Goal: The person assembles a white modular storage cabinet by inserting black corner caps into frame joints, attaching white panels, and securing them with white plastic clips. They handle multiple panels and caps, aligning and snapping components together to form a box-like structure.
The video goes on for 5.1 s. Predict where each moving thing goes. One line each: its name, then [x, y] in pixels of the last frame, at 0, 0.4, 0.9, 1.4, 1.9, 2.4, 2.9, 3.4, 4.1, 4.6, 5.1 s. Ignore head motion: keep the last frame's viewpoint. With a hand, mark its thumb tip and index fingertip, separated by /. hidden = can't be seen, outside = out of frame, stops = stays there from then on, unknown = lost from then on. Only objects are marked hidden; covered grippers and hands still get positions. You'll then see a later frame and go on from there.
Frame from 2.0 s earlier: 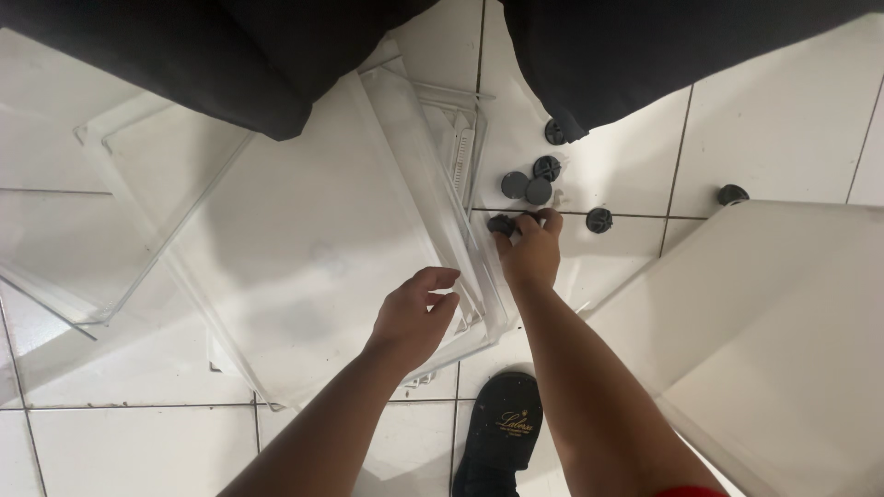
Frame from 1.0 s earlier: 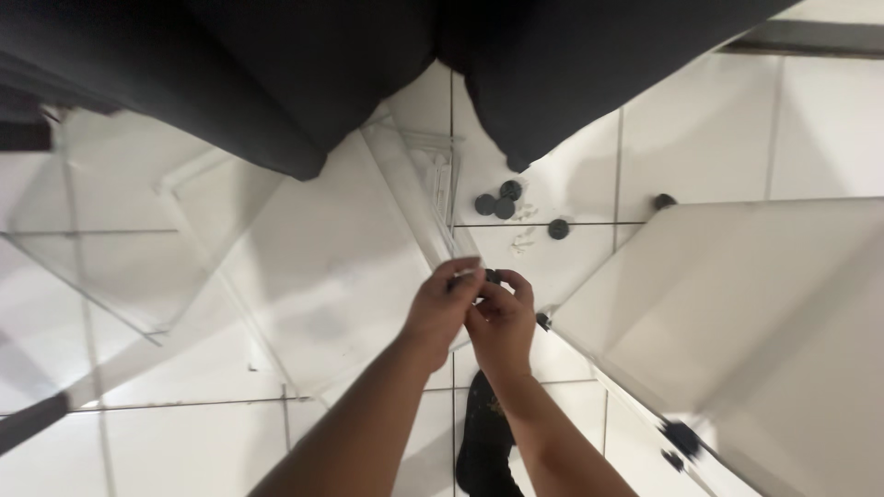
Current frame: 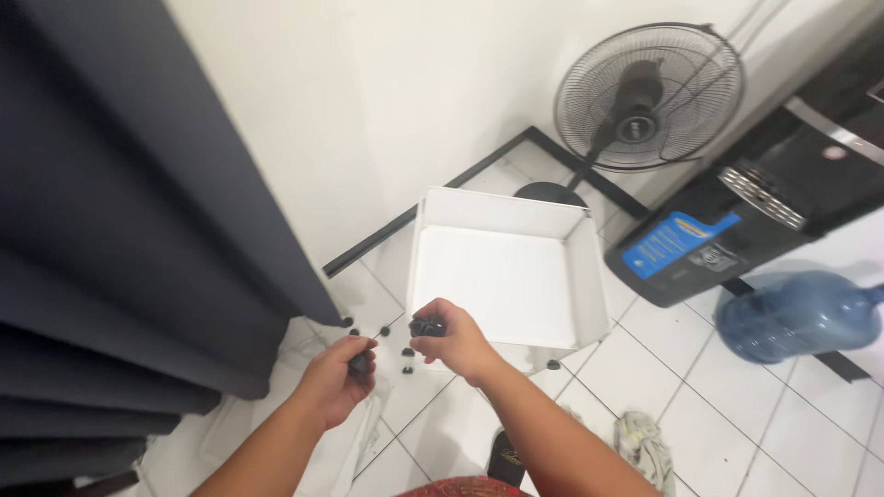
black round corner connector: [428, 327] [615, 263] [676, 209] [644, 195] [605, 188] [596, 189] [591, 196] [590, 196] [590, 195] [588, 196] [586, 189]
black round corner connector: [359, 363] [499, 317] [567, 272] hidden hidden hidden hidden hidden hidden hidden hidden
left hand: [363, 343]/[371, 344] [507, 301]/[510, 294] [578, 250]/[576, 249] [582, 227]/[567, 221] [587, 228]/[569, 219] [589, 226]/[576, 219] [590, 230]/[576, 221] [591, 231]/[576, 222] [591, 230]/[576, 220] [592, 230]/[576, 219] [590, 219]/[578, 217]
right hand: [414, 344]/[416, 322] [568, 291]/[558, 272] [639, 245]/[624, 233] [632, 227]/[619, 222] [598, 220]/[590, 217] [595, 222]/[587, 218] stops

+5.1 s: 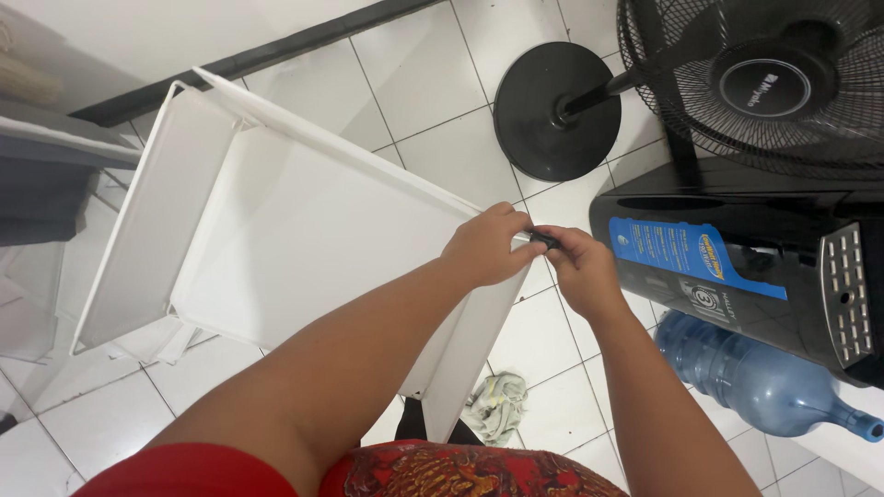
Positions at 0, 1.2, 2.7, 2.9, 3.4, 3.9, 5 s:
black round corner connector: hidden hidden [257, 103] [253, 79] [232, 77] [243, 67] [220, 73]
left hand: [541, 254]/[528, 234] [542, 264]/[546, 241] [241, 149]/[229, 66] [244, 146]/[253, 89] [253, 137]/[264, 93] [251, 96]/[263, 111] [245, 130]/[254, 94]
right hand: [549, 251]/[539, 229] [647, 185]/[632, 221] [256, 90]/[245, 78] [249, 59]/[237, 55] [232, 62]/[219, 58] [245, 63]/[235, 50] [222, 60]/[217, 55]

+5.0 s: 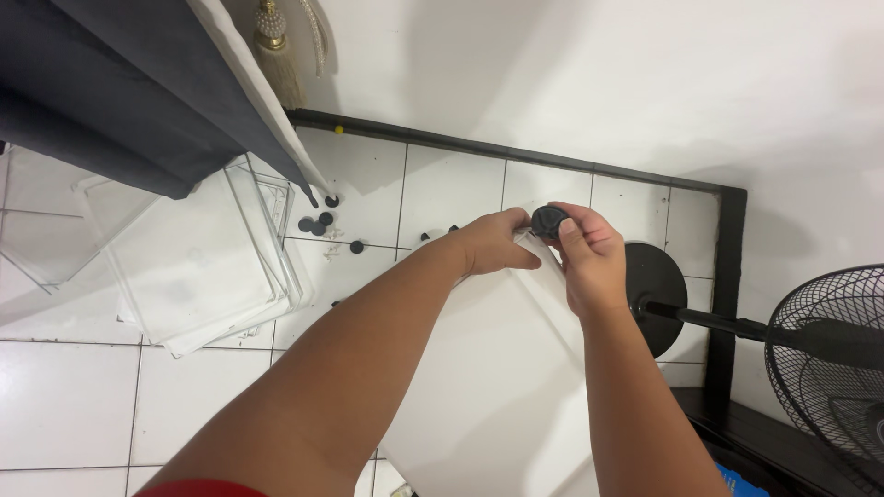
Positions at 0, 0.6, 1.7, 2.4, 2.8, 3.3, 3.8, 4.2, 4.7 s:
black round corner connector: [548, 222] [547, 224] [541, 224] [536, 221] [534, 220] [536, 222] [537, 225] [534, 234] [524, 238]
left hand: [536, 267]/[533, 230] [533, 265]/[535, 230] [547, 265]/[544, 228] [546, 218]/[552, 218] [535, 199]/[533, 210] [542, 200]/[535, 216] [543, 203]/[533, 219] [533, 211]/[537, 237] [521, 217]/[537, 227]
right hand: [565, 221]/[552, 208] [557, 227]/[552, 216] [548, 227]/[549, 215] [544, 227]/[544, 219] [542, 238]/[551, 218] [542, 236]/[562, 213] [558, 258]/[555, 240] [672, 181]/[649, 219] [591, 160]/[582, 197]

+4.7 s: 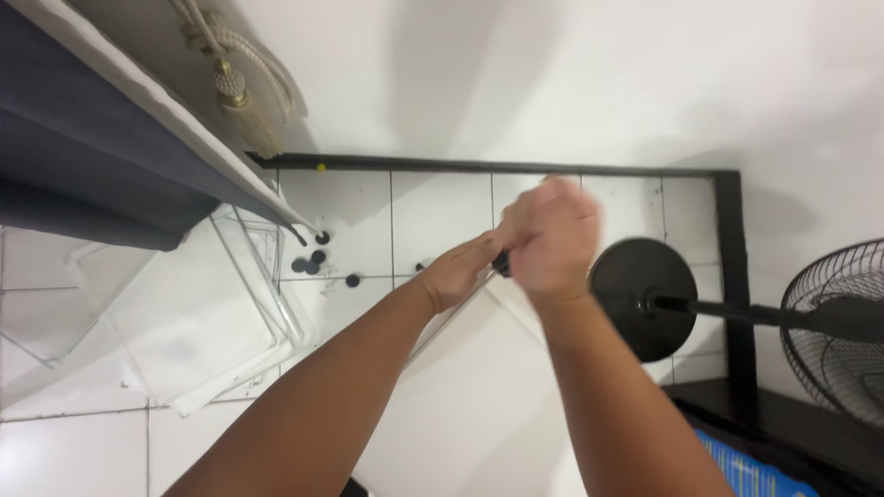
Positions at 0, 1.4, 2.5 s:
black round corner connector: [501, 262] [554, 376] [554, 376]
left hand: [495, 242]/[513, 249] outside outside
right hand: [547, 190]/[544, 226] outside outside

